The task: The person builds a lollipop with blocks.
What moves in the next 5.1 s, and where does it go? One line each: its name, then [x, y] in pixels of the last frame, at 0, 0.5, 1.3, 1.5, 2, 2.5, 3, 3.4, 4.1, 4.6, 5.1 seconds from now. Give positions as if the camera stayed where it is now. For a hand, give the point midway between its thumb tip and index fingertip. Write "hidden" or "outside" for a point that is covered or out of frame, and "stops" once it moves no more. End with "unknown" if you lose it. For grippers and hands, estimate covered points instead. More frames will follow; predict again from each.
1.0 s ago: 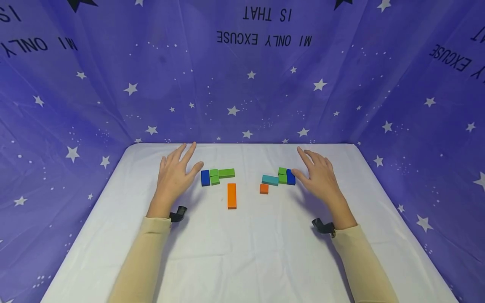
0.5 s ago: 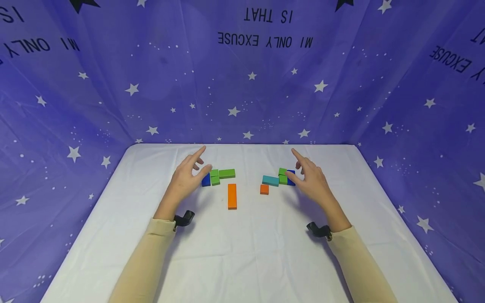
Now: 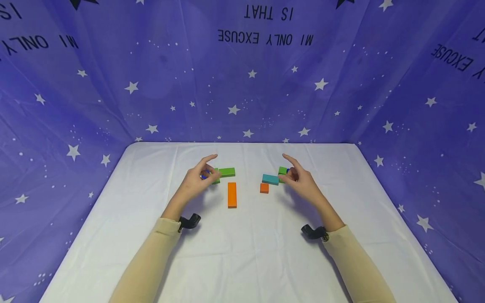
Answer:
long orange block: [233, 195] [233, 195] [233, 195] [233, 195] [234, 195] [239, 200] [244, 205] [246, 206] [251, 208] stops
small orange cube: [264, 188] [264, 188] [264, 188] [264, 188] [264, 189] [264, 189] [263, 188] [261, 186] [252, 186] [250, 189] [251, 190]
left hand: [218, 164] [228, 180] [231, 193] [231, 194] [231, 195] [236, 200] [242, 205] [244, 207] [249, 208] stops
right hand: [280, 166] [269, 178] [265, 188] [266, 189] [266, 189] [266, 190] [264, 188] [262, 187] [253, 186] [252, 189] [252, 191]

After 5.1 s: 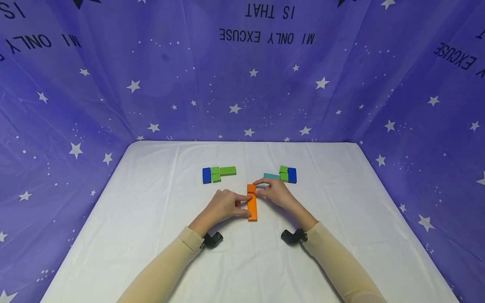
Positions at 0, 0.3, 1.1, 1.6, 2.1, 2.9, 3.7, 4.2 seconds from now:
right hand: [253, 190] [252, 190] [252, 191] [252, 191] [260, 181] [275, 177] stops

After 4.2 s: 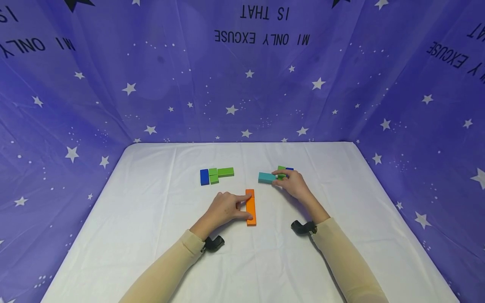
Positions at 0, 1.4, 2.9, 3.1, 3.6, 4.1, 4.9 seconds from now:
teal rectangular block: [267, 178] [252, 185] [251, 190] stops
right hand: [272, 179] [256, 185] [255, 190] [255, 190] [259, 186] [272, 177] [283, 177]

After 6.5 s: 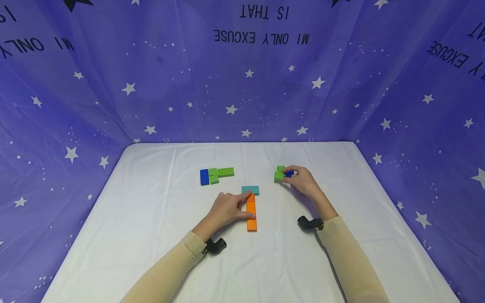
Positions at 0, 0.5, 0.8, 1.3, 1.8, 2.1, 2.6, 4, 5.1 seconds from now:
small green cube: [279, 177] [274, 175] [270, 175] [261, 178] [256, 181] stops
right hand: [281, 176] [276, 175] [271, 175] [263, 177] [257, 182] [256, 182] [256, 183] [275, 168] [283, 170]

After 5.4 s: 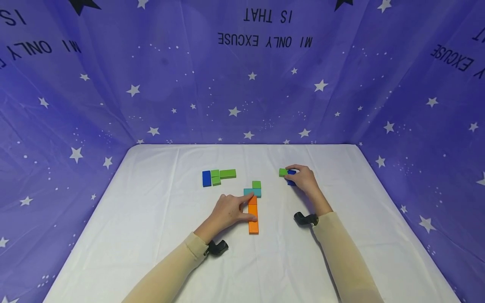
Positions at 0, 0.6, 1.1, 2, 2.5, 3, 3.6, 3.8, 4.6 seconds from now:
small green cube: [283, 173] [282, 172] [277, 170] [263, 173] [258, 175] stops
right hand: [285, 173] [284, 172] [280, 170] [265, 173] [260, 175] [258, 176] [258, 178] [257, 178] [269, 169]

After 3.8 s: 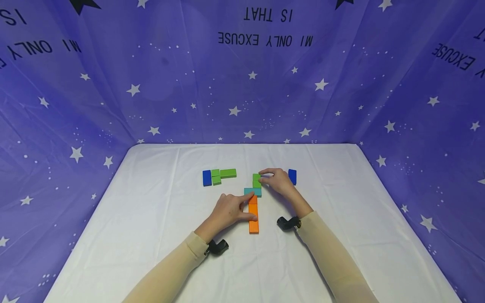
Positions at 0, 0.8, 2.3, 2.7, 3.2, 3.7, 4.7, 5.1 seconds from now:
dark blue block: [293, 177] hidden [292, 177] [290, 176] [282, 177] [275, 178] [266, 181] [265, 181]
right hand: [258, 177] [270, 168] [294, 178] [292, 177] [283, 177] [275, 179] [267, 182] [266, 182]

